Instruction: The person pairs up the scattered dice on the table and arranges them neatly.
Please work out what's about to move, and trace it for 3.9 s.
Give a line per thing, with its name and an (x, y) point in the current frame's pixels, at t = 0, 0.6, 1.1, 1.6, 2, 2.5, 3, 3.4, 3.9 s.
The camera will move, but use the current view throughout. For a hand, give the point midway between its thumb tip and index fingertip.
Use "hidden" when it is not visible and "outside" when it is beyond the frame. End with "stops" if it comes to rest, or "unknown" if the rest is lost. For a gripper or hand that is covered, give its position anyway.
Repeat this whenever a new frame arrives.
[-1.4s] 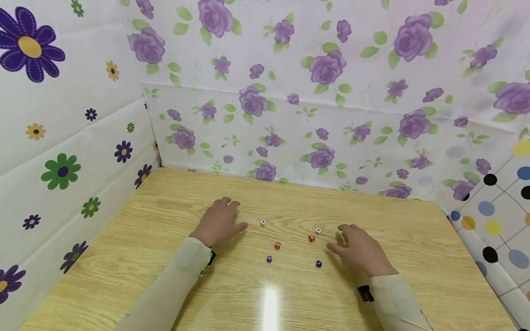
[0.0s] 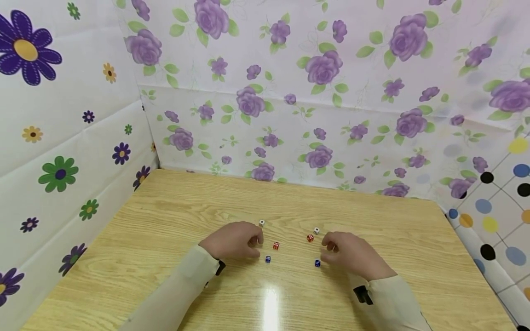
blue die: (267, 259) (267, 259) (267, 259) (269, 258) (272, 254) (276, 246) (281, 255) (280, 245) (282, 251)
blue die: (317, 263) (317, 263) (318, 263) (317, 262) (316, 255) (317, 243) (316, 246) (320, 246) (313, 249)
left hand: (257, 247) (260, 252) (262, 255) (263, 256) (267, 252) (273, 245) (277, 254) (275, 244) (278, 250)
right hand: (317, 249) (315, 261) (313, 261) (313, 259) (312, 254) (313, 244) (313, 246) (317, 246) (310, 249)

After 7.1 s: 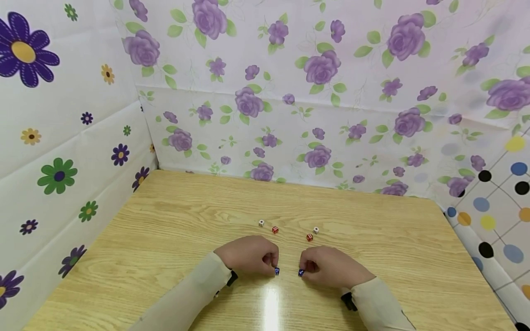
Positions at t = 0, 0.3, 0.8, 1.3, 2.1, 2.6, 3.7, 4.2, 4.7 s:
blue die: (277, 271) (278, 270) (281, 272) (280, 273) (284, 278) stops
blue die: (301, 272) (301, 272) (297, 273) (296, 273) (290, 279) stops
left hand: (271, 267) (272, 267) (274, 269) (274, 270) (278, 274) (278, 276) (277, 277) (273, 269) (271, 242)
right hand: (299, 271) (298, 271) (293, 272) (293, 272) (288, 277) (287, 278) (287, 281) (293, 273) (306, 248)

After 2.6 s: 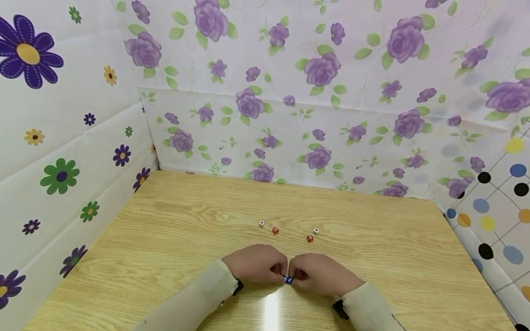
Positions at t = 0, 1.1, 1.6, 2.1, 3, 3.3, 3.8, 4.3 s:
left hand: (279, 276) (277, 277) (273, 269) (271, 243) (270, 230) (270, 237) (270, 241) (271, 241)
right hand: (287, 279) (287, 281) (293, 274) (306, 248) (305, 241) (307, 244) stops

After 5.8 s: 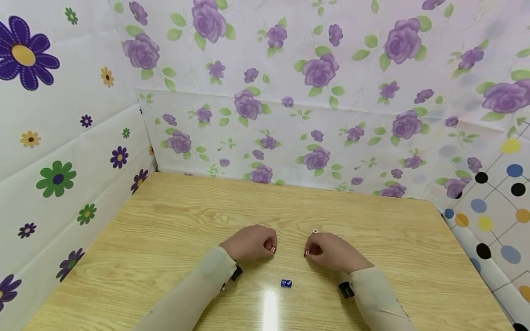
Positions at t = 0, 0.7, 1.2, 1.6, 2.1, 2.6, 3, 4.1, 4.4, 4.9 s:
red die: (307, 253) (307, 253) (303, 255) (301, 256) (300, 256) (300, 256) (300, 256) (294, 260) stops
right hand: (303, 253) (304, 254) (300, 255) (299, 255) (300, 256) (299, 256) (299, 256) (292, 259) stops

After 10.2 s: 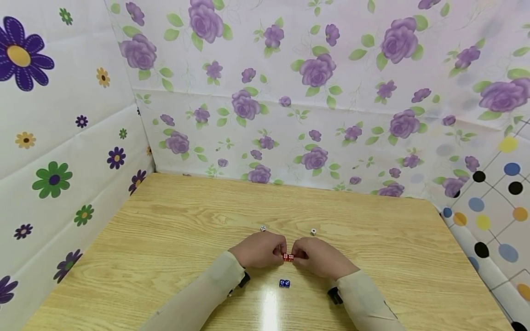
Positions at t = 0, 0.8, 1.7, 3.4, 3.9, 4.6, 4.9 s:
left hand: (279, 254) (278, 253) (265, 223) (260, 235) stops

